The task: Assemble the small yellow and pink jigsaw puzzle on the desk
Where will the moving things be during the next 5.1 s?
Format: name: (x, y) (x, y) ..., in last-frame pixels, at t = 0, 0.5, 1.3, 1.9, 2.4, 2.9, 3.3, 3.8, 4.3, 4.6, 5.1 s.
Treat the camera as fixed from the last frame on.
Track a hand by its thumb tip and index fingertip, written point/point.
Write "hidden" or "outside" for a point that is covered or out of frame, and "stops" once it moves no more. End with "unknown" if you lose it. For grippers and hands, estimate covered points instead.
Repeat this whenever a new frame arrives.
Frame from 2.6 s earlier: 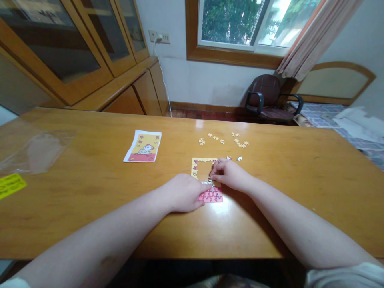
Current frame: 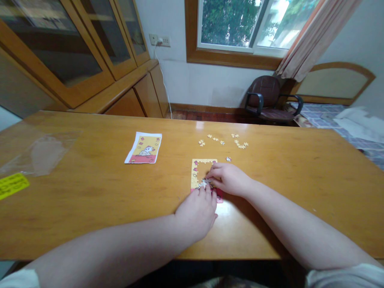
white and black puzzle piece: (230, 168) (230, 168) (229, 167) (215, 169) (215, 169) (210, 173) (210, 175) stops
left hand: (217, 213)/(215, 192) (217, 214)/(216, 193) (217, 217)/(216, 195) (219, 215)/(217, 193) (219, 211)/(215, 193) (220, 212)/(216, 192) (220, 213)/(216, 192) (220, 212)/(215, 192) (221, 206)/(214, 192) (217, 197)/(210, 196) (190, 161)/(185, 169)
right hand: (210, 180)/(205, 182) (239, 165)/(235, 168) (232, 169)/(227, 169) (219, 168)/(218, 167) (219, 168)/(219, 168) (213, 174)/(212, 174) (213, 175)/(211, 176) (218, 173)/(212, 176) (235, 156)/(233, 157) (230, 160)/(229, 162) (231, 162)/(231, 162)

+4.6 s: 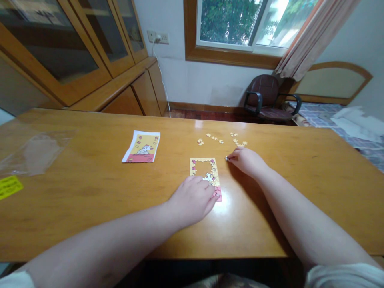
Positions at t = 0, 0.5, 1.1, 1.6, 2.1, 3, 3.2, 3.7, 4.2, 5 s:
white and black puzzle piece: (227, 158) (226, 159) (212, 167) (207, 171) (207, 172) (206, 176) stops
yellow puzzle piece: (221, 142) (221, 142) (221, 142) (221, 142) (221, 142) (221, 142) (221, 142) (221, 142) (221, 152) (222, 158)
left hand: (216, 195)/(209, 195) (188, 160)/(183, 168) (201, 169)/(204, 165) (204, 170)/(206, 170) (204, 172)/(207, 171) (204, 173)/(206, 173) (204, 174)/(205, 173) (204, 171)/(204, 172) (194, 160)/(194, 163) (191, 159)/(191, 161)
right hand: (229, 159)/(228, 161) (230, 161)/(229, 161) (214, 165)/(213, 163) (209, 168)/(210, 163) (211, 172)/(211, 167) (210, 179)/(210, 170) (210, 179)/(210, 172) (210, 170)/(210, 171) (224, 156)/(220, 156) (225, 160)/(223, 157)

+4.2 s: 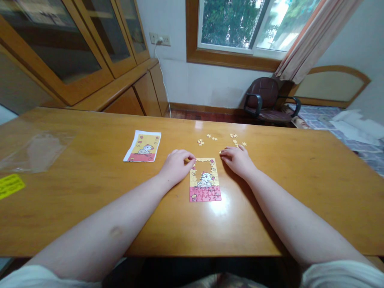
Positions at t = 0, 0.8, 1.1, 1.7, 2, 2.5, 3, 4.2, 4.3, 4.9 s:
yellow puzzle piece: (221, 152) (222, 158) (209, 168) (198, 175) (200, 176) (200, 177) stops
left hand: (194, 160)/(194, 162) (191, 158)/(191, 160) (198, 166)/(199, 167) (197, 173)/(199, 172) (199, 177)/(201, 178) (199, 176)/(201, 177) (190, 177)/(196, 182) (191, 165)/(195, 168) (189, 162)/(193, 164) (190, 162)/(192, 164)
right hand: (223, 156)/(220, 156) (224, 161)/(223, 158) (210, 171)/(207, 166) (211, 170)/(216, 171) (212, 168)/(216, 169) (213, 167)/(215, 169) (205, 194)/(200, 185) (210, 159)/(209, 160) (212, 149)/(209, 150) (196, 145)/(193, 145)

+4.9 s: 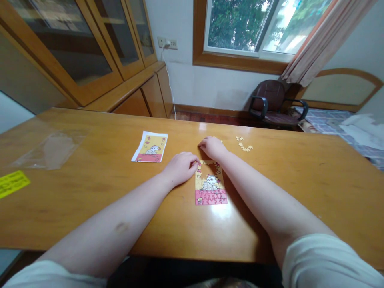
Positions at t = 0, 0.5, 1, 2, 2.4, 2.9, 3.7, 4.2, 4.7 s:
yellow puzzle piece: (202, 146) (219, 154) (219, 155) (204, 175) (204, 177) (204, 177) (205, 177) hidden hidden
yellow puzzle piece: (207, 143) (207, 143) (207, 143) (207, 143) (207, 143) (207, 143) (217, 150) (222, 155) (208, 171)
left hand: (196, 164)/(198, 166) (197, 164)/(199, 166) (196, 162)/(197, 165) (197, 166)/(198, 168) (196, 175)/(202, 180) (196, 176)/(201, 180) (200, 172)/(203, 175) (215, 205)/(218, 187) (216, 206)/(217, 186)
right hand: (202, 147)/(199, 147) (229, 155)/(225, 153) (222, 156)/(221, 157) (208, 179)/(207, 176) (211, 180)/(208, 180) (210, 180)/(208, 181) (219, 155)/(215, 153) (224, 156)/(224, 156) (209, 172)/(205, 170)

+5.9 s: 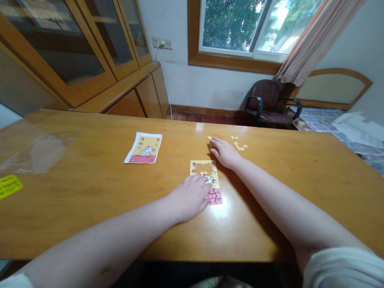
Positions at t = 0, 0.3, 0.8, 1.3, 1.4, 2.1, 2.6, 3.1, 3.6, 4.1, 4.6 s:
yellow puzzle piece: (209, 138) (210, 139) (213, 149) (217, 161) (215, 161) (213, 163) (206, 164) (196, 165) (197, 167) stops
left hand: (209, 199)/(211, 189) (209, 199)/(212, 187) (208, 199)/(210, 189) (208, 199)/(209, 191) (208, 198)/(209, 191) (208, 196)/(207, 192) (190, 170)/(190, 166) (190, 174)/(191, 169) stops
right hand: (211, 149)/(209, 141) (209, 150)/(207, 140) (223, 159)/(218, 161) (220, 161)/(217, 160) (219, 163)/(216, 160) (217, 165)/(215, 163) (209, 166)/(206, 163) (199, 165)/(198, 165) (200, 164)/(199, 166) (197, 168)/(198, 169) (196, 170)/(198, 170)

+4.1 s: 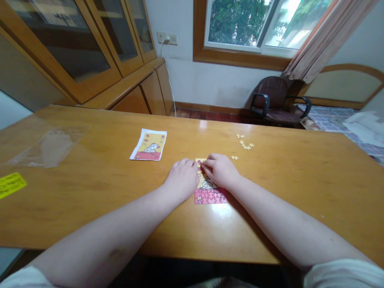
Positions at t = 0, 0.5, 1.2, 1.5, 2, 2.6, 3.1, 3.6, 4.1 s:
right hand: (203, 166)/(203, 167) (202, 168)/(203, 167) (203, 167)/(203, 164) (203, 167)/(204, 165) (204, 163)/(205, 162) (210, 168)/(207, 168) (209, 165)/(207, 166) (210, 167)/(209, 165) (206, 175)/(206, 174)

